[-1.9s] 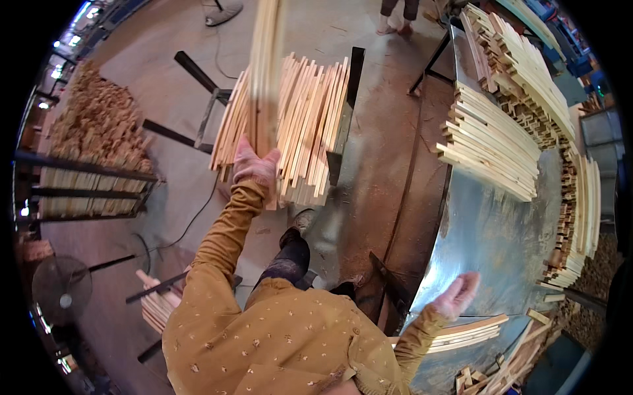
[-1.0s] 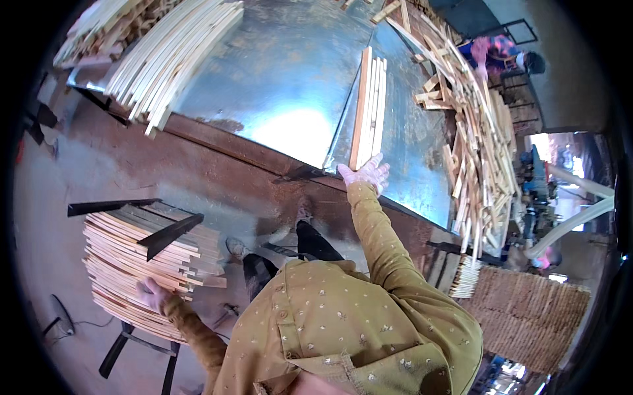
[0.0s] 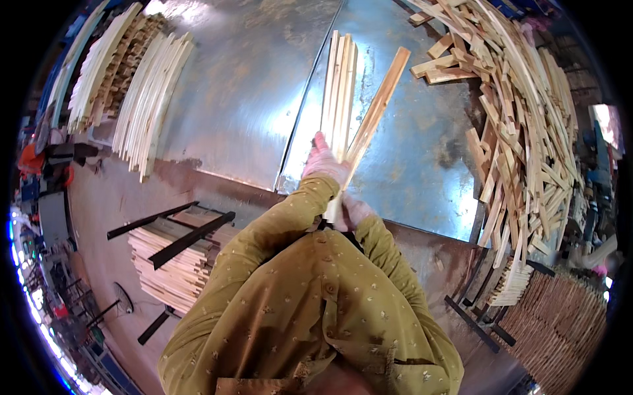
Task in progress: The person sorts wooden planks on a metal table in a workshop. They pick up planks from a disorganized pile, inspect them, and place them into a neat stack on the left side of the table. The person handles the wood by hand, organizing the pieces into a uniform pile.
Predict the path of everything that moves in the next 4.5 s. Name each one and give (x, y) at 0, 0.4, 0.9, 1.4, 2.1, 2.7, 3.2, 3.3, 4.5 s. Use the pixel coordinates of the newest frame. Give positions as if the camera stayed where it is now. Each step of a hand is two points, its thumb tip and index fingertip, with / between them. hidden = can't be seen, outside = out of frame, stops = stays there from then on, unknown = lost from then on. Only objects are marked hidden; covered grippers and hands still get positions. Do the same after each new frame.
bundle of pale wooden slats: (338, 104) (320, 90) (309, 76) (185, 87) (193, 96) stops
long golden wooden plank: hidden hidden hidden hidden hidden (481, 132) (486, 136) (486, 142) (384, 125)
tan wooden plank: hidden hidden hidden hidden hidden (526, 205) (506, 165) (509, 169) (427, 101)
left hand: (344, 163)/(310, 134) (306, 149)/(278, 120) (309, 157)/(275, 126) (192, 145)/(169, 133) (395, 177)/(391, 162) (484, 141)/(486, 151) (498, 154)/(490, 155) (496, 164)/(493, 160) (337, 224)/(327, 215)
right hand: (343, 198)/(346, 197) (342, 144)/(371, 131) (312, 139)/(308, 125) (338, 147)/(343, 136) (504, 109)/(516, 112) (480, 205)/(493, 183) (491, 185)/(510, 172) (489, 186)/(508, 171) (445, 149)/(460, 130)

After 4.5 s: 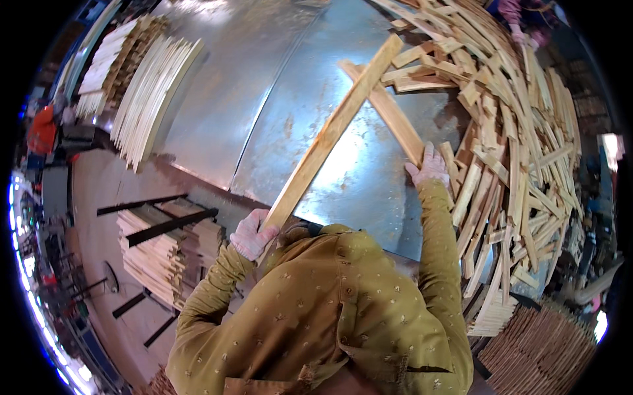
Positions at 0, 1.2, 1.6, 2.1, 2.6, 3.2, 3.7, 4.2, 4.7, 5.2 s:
long golden wooden plank: (331, 133) (312, 104) (318, 100) (295, 102) (293, 110) stops
tan wooden plank: (388, 111) (313, 115) (325, 119) (340, 125) (345, 102) (338, 126) (354, 128) (334, 127) (332, 120) (330, 120)
reddish wooden plank: hidden (353, 130) (340, 121) (355, 125) hidden hidden hidden hidden hidden hidden
light wooden plank: hidden hidden hidden hidden hidden (449, 163) (411, 162) (360, 142) (375, 126) hidden
left hand: (275, 228)/(271, 219) (312, 159)/(328, 162) (326, 168)/(336, 169) (297, 172)/(281, 160) (333, 180)/(334, 175) (323, 183)/(317, 180) (344, 192)/(333, 187) (319, 188)/(298, 176) (317, 193)/(298, 180) (317, 199)/(301, 189)
right hand: (413, 164)/(431, 144) (357, 146)/(345, 151) (336, 150)/(352, 137) (347, 165)/(352, 153) (333, 181)/(338, 167) (421, 192)/(440, 190) (360, 204)/(395, 189) (369, 194)/(360, 189) (372, 181)/(379, 159) (453, 162)/(458, 151)

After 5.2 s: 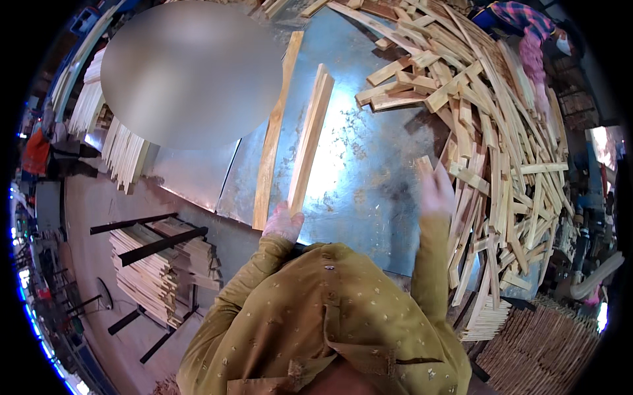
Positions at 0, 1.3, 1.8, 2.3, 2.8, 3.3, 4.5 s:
wooden plank with dark knot: hidden (405, 199) (334, 160) (371, 247) (451, 320) (460, 355) hidden
pinkish wooden plank: hidden (423, 223) (397, 170) (403, 196) (389, 190) (375, 173) (398, 234)
left hand: (301, 216)/(286, 206) (406, 210)/(406, 210) (326, 116)/(357, 130) (400, 202)/(414, 243) (403, 202)/(386, 177) (393, 168)/(391, 167) (415, 236)/(411, 233)
right hand: (432, 177)/(438, 165) (415, 265)/(398, 259) (384, 228)/(404, 207) (440, 211)/(448, 184) (401, 322)/(404, 315) (442, 345)/(443, 349) (500, 297)/(514, 291)

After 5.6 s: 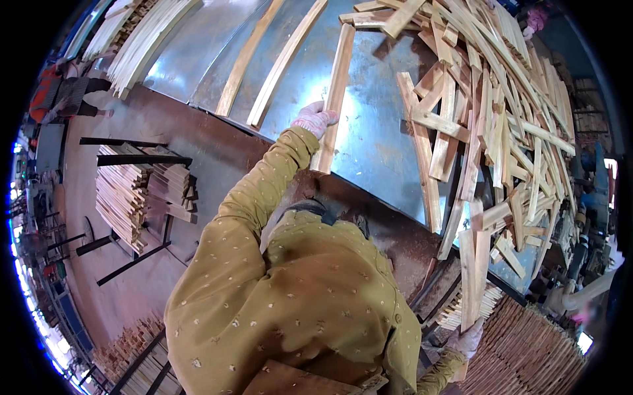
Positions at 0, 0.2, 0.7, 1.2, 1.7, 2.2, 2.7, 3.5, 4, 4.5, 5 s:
tan wooden plank: (284, 59) (284, 59) (297, 54) (285, 71) stops
pinkish wooden plank: (334, 99) (326, 85) (304, 70) (296, 88) (296, 88) (296, 88) (296, 88) (296, 88) hidden hidden hidden
bunch of wooden planks: (473, 272) (464, 214) (353, 105) (351, 93) (365, 95) (309, 85) (290, 38) (275, 35) stops
whitish wooden plank: hidden hidden hidden (326, 93) (327, 87) (254, 53) (223, 33) hidden hidden hidden hidden
pair of pale wooden planks: hidden hidden hidden hidden hidden hidden hidden outside outside (245, 2) outside
left hand: (337, 117)/(326, 108) (317, 105)/(307, 93) (286, 116)/(266, 92) (317, 148)/(332, 140) (325, 142)/(336, 130) (257, 109)/(261, 99) (205, 83)/(192, 81) outside (263, 4)/(271, 3) (246, 52)/(241, 47) (299, 29)/(290, 13)
right hand: (459, 327)/(483, 316) (450, 275)/(478, 260) (360, 113)/(347, 119) (348, 99)/(338, 103) (360, 91)/(361, 98) (299, 98)/(314, 91) (312, 23)/(313, 8) outside outside (381, 5)/outside outside

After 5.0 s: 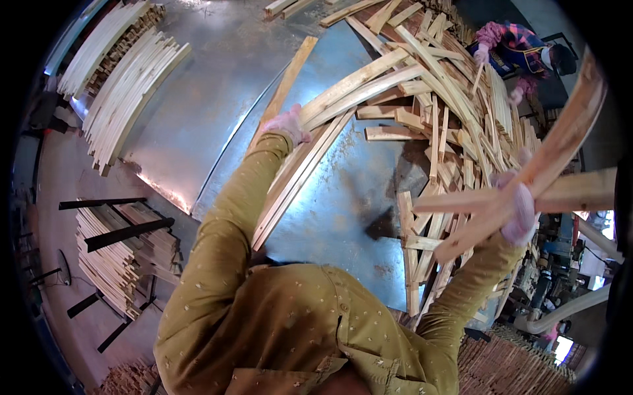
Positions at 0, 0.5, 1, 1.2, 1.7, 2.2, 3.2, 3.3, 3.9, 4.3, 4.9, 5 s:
pair of pale wooden planks: (356, 89) (309, 151) (289, 165) (289, 165) hidden hidden hidden hidden hidden hidden hidden hidden
bundle of wooden planks: (524, 193) (348, 186) (342, 191) (340, 187) (322, 179) (324, 177) (311, 175) (305, 171) (296, 150) (261, 155) (175, 114) (159, 107)
left hand: (309, 138)/(298, 107) (306, 188)/(313, 187) (335, 234)/(318, 203) (328, 243)/(304, 221) (299, 209)/(269, 185) (302, 216)/(269, 188) (275, 196)/(250, 167) (276, 193)/(252, 164) (292, 202)/(267, 160) (227, 178)/(265, 168) (156, 158)/(159, 153) (135, 147)/(133, 140)
right hand: (520, 190)/(523, 152) (333, 178)/(337, 175) (337, 175)/(360, 172) (324, 189)/(348, 177) (321, 185)/(346, 181) (320, 187)/(349, 179) (323, 159)/(336, 153) (319, 155)/(334, 151) (312, 189)/(314, 184) (279, 167)/(292, 147) (167, 144)/(201, 124) (150, 141)/(188, 127)

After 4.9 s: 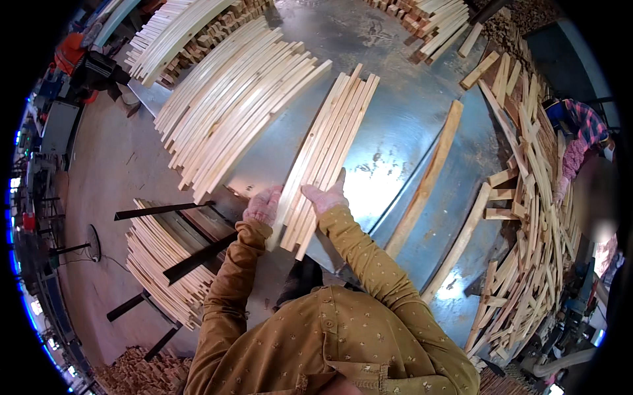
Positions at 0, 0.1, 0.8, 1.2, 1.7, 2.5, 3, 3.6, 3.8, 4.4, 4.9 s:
long golden wooden plank: (430, 178) (430, 178) (430, 178) (430, 178) (430, 178) (430, 178) (430, 178) (393, 206) (389, 209) (348, 212) (132, 292)
bundle of wooden planks: (324, 158) (307, 147) (338, 167) (330, 163) (334, 177) hidden hidden hidden hidden hidden hidden
yellowish wooden plank: (461, 242) (461, 242) (461, 242) (461, 242) (461, 242) (464, 239) (388, 223) (377, 180) (373, 181) hidden hidden
narrow pale wooden plank: hidden hidden hidden hidden hidden (359, 151) (351, 171) (366, 174) (362, 174) (343, 175) hidden
left hand: (280, 197)/(282, 189) (257, 183)/(254, 172) (280, 163)/(268, 136) (264, 177)/(270, 153) (255, 180)/(262, 160) (308, 223)/(314, 194) (307, 224)/(301, 204) (329, 234)/(319, 211) (325, 231)/(312, 208) (328, 269)/(322, 238) (178, 304)/(160, 308)
right hand: (306, 189)/(343, 171) (279, 179)/(322, 166) (315, 187)/(337, 172) (302, 192)/(338, 180) (307, 203)/(342, 191) (444, 248)/(465, 251) (388, 218)/(385, 204) (385, 218)/(380, 203) (375, 218)/(371, 209) (381, 232)/(384, 221) (321, 250)/(327, 231)

